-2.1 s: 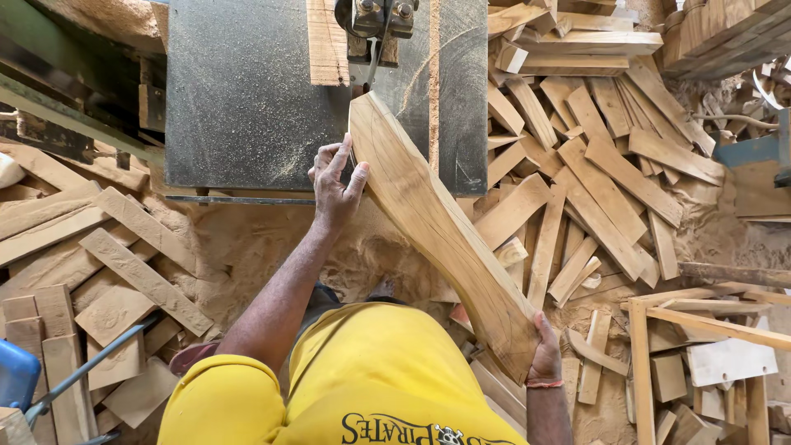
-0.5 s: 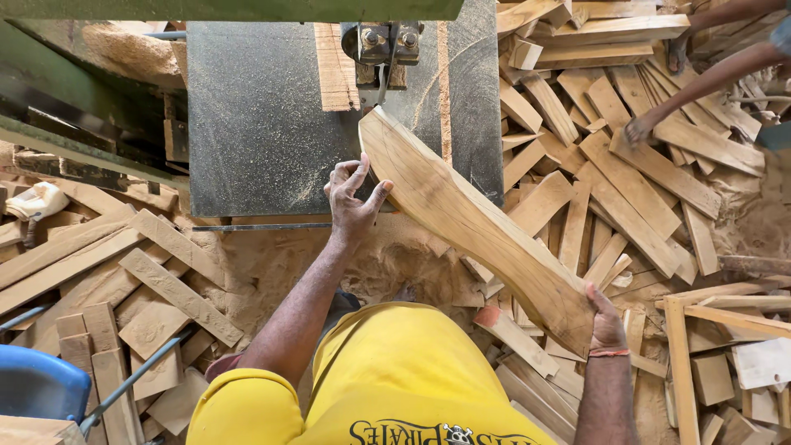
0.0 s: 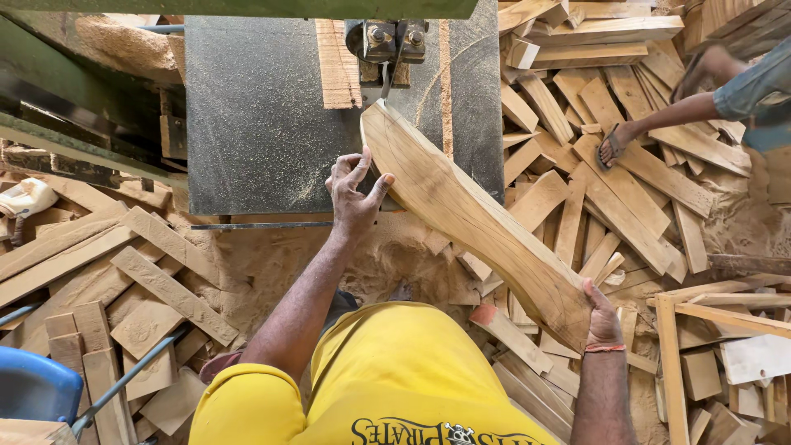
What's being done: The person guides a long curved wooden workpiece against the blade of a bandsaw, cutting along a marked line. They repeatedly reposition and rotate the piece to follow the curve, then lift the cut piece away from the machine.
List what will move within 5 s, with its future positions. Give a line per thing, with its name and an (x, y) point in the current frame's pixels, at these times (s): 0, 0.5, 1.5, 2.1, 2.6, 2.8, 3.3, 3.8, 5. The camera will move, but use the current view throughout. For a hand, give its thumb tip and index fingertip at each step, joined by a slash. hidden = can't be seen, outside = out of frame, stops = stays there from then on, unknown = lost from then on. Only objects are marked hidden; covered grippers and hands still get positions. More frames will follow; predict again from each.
long curved wooden workpiece: (477, 225) (479, 236) (467, 241) (471, 237) (475, 235) (475, 235) (472, 232) stops
right hand: (590, 281)/(566, 276) (589, 291)/(566, 285) (574, 315)/(549, 304) (587, 301)/(573, 290) (588, 302)/(563, 296) (588, 299)/(564, 294) (586, 293)/(563, 289) (582, 292)/(562, 289) (584, 283)/(565, 279)

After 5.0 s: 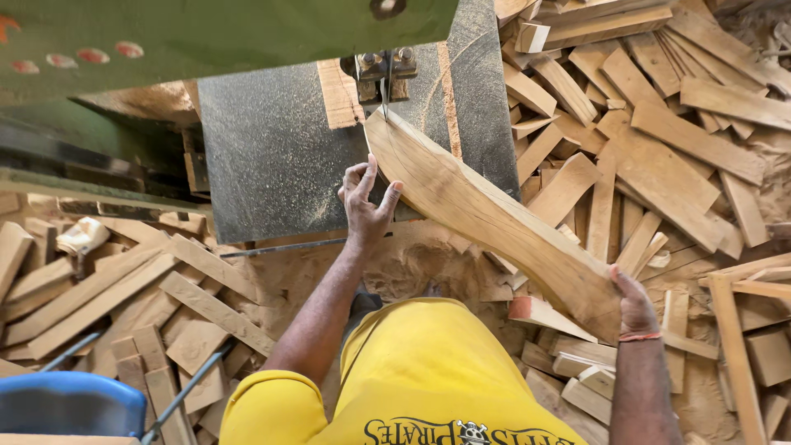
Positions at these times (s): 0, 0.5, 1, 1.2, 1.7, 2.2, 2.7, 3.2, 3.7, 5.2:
long curved wooden workpiece: (491, 222) (493, 218) (494, 217) (492, 216) (489, 217) (484, 217) (489, 221) (492, 221) (486, 217) (464, 216)
left hand: (401, 186)/(371, 155) (401, 181)/(372, 151) (400, 175)/(372, 147) (398, 173)/(371, 144) (399, 173)/(371, 142) (394, 169)/(369, 139) (396, 178)/(369, 149) (398, 180)/(371, 150) (392, 169)/(365, 140) (380, 167)/(358, 135)
right hand: (617, 268)/(596, 264) (620, 260)/(602, 258) (619, 263)/(600, 260) (617, 264)/(598, 262) (615, 272)/(589, 268) (611, 272)/(586, 269) (615, 266)/(595, 263) (617, 268)/(592, 265) (609, 266)/(592, 265) (592, 290)/(566, 281)

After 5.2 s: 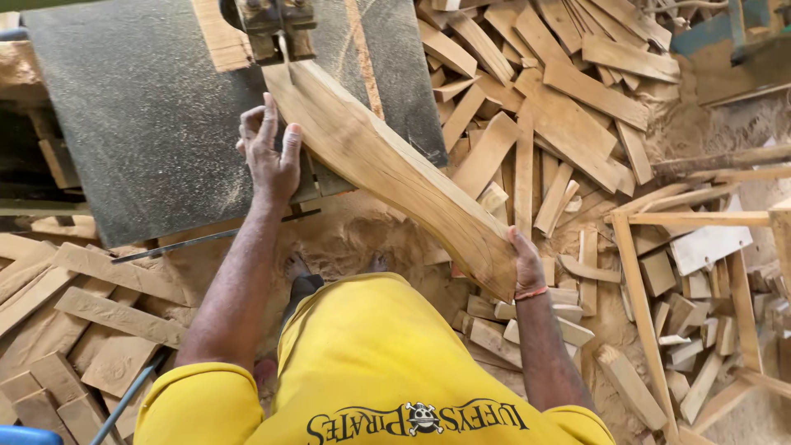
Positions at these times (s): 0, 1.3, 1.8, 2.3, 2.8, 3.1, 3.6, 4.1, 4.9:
long curved wooden workpiece: (393, 173) (403, 186) (399, 187) (399, 189) (404, 188) (400, 194) (392, 194) (386, 195) (383, 202)
left hand: (298, 128)/(268, 94) (302, 125)/(274, 93) (297, 118)/(270, 86) (297, 121)/(268, 87) (305, 133)/(276, 100) (298, 131)/(271, 97) (292, 121)/(268, 88) (288, 115)/(266, 81) (286, 117)/(265, 83)
right hand: (515, 229)/(493, 225) (508, 240)/(487, 236) (503, 242)/(482, 239) (501, 246)/(481, 242) (512, 247)/(490, 242) (504, 256)/(483, 253) (492, 260)/(472, 253) (483, 263)/(464, 257) (476, 276)/(459, 263)

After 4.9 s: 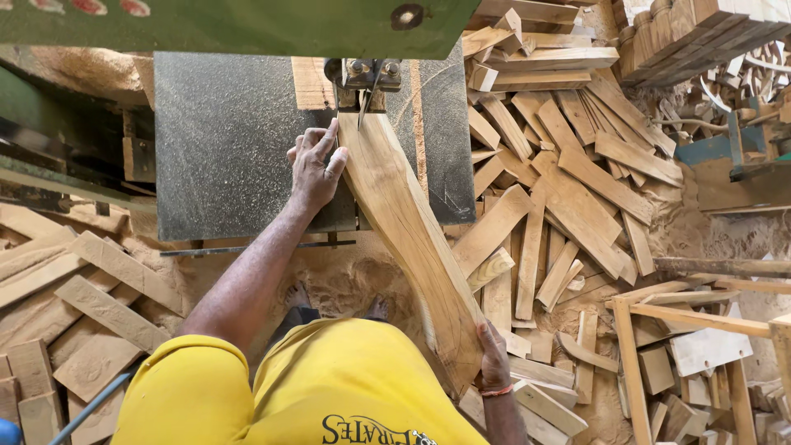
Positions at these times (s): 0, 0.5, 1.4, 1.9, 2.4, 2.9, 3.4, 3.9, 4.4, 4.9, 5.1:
left hand: (346, 151)/(334, 121) (341, 145)/(332, 117) (376, 208)/(341, 172) (378, 199)/(352, 181) (373, 200)/(351, 186) (384, 214)/(351, 199) (381, 209)/(353, 204) (374, 199)/(351, 209) (368, 193)/(347, 207) (364, 188)/(345, 204) (362, 185)/(344, 203)
right hand: (484, 324)/(468, 310) (471, 326)/(457, 313) (467, 326)/(454, 312) (460, 322)/(452, 299) (452, 326)/(443, 306) (474, 329)/(466, 306) (483, 332)/(473, 307) (471, 333)/(461, 306) (457, 336)/(449, 308) (448, 335)/(443, 309) (443, 337)/(439, 309)

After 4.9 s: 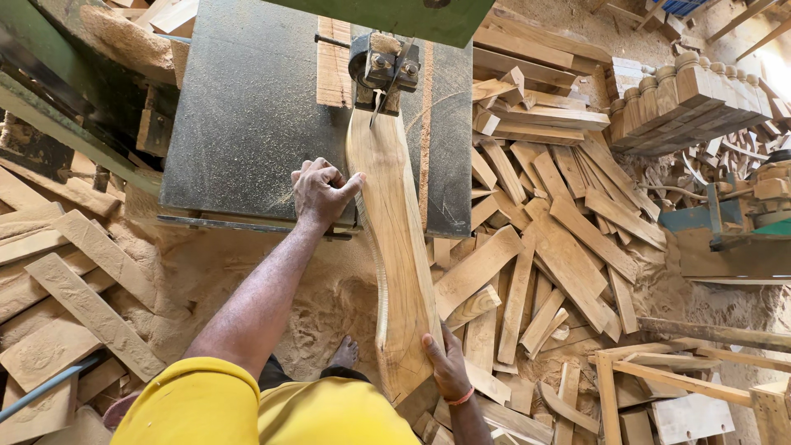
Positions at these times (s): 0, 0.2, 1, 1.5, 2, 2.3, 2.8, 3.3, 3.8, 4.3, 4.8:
long curved wooden workpiece: (393, 241) (392, 240) (387, 239) (381, 238) (378, 238) (377, 239) (373, 237) (372, 234) (361, 237) stops
left hand: (363, 180)/(342, 193) (361, 177)/(341, 192) (360, 182)/(340, 195) (358, 177)/(337, 195) (359, 170)/(336, 190) (357, 172)/(335, 192) (357, 183)/(337, 196) (354, 191)/(345, 172) (343, 196)/(335, 177) stops
right hand: (425, 337)/(423, 313) (421, 337)/(419, 312) (410, 341)/(411, 315) (399, 338)/(397, 316) (391, 335)/(389, 315) (386, 335)/(384, 313) (378, 333)/(379, 311) (376, 327)/(378, 305) (363, 329)/(370, 306) (360, 320)/(371, 298) (359, 319)/(372, 296)

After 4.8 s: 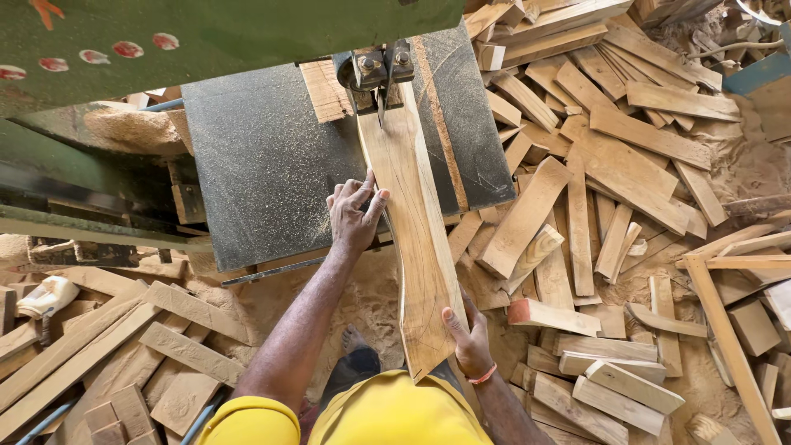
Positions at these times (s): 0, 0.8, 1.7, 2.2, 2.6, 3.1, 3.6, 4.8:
right hand: (446, 311)/(448, 282) (454, 309)/(454, 286) (449, 303)/(451, 278) (449, 299)/(452, 275) (447, 294)/(449, 271) (446, 289)/(446, 268) (447, 291)/(448, 269) (439, 284)/(443, 261)

